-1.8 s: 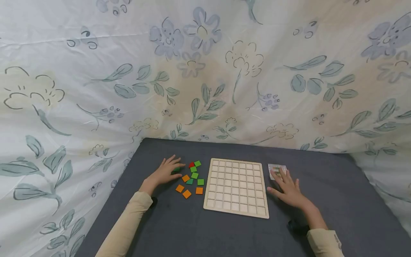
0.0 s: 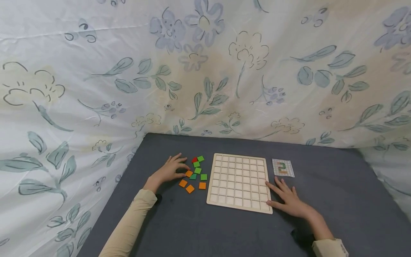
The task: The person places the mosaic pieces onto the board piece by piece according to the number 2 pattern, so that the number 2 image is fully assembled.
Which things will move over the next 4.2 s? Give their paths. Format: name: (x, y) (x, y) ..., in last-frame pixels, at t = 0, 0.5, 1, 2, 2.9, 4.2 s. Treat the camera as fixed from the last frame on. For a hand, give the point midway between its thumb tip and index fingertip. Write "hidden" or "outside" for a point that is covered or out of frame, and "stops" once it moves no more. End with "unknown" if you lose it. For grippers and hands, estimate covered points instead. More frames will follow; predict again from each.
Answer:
orange square tile: (189, 173) (189, 172) (197, 170) (213, 165) (222, 165) (230, 164)
left hand: (189, 174) (188, 174) (197, 171) (212, 167) (221, 166) (231, 165)

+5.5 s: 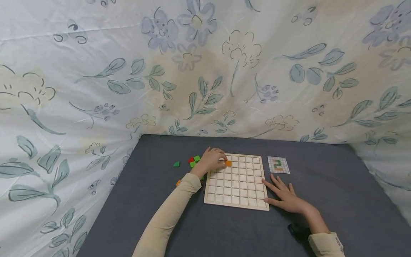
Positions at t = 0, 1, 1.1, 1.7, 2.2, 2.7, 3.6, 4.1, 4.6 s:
left hand: (229, 165) (217, 163) (216, 163) (210, 163) (203, 163) (198, 163) stops

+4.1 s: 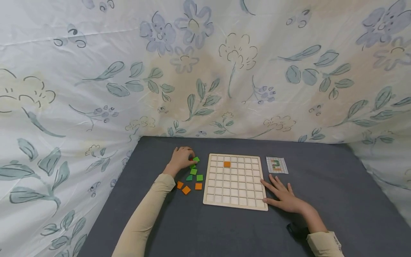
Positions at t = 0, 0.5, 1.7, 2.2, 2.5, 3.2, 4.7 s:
light green square tile: (196, 159) (197, 160) (204, 158) (209, 159) (213, 160) (220, 162) (234, 165)
left hand: (196, 161) (197, 162) (205, 160) (211, 161) unknown

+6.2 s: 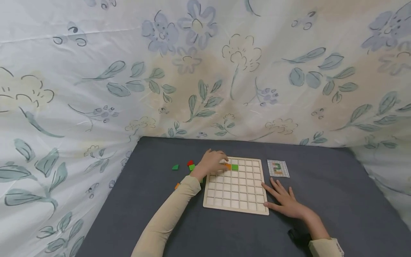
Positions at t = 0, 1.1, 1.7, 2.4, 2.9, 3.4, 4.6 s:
left hand: (230, 166) (211, 164) (203, 164) (195, 165) (187, 166) (181, 166) (174, 169)

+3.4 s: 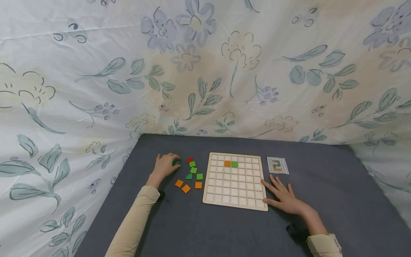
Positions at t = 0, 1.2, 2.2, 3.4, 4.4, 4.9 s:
dark green cut-corner tile: (176, 163) (175, 164) (186, 160) (210, 161) (229, 161) (235, 164)
left hand: (181, 163) (174, 166) (186, 161) (211, 161) (230, 163) (236, 165)

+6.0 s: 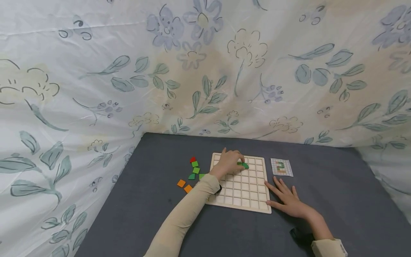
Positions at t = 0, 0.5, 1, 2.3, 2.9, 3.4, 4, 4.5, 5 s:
left hand: (247, 167) (247, 167) (246, 167) (245, 167) (243, 164) (238, 163) (228, 163) (215, 163) (205, 163)

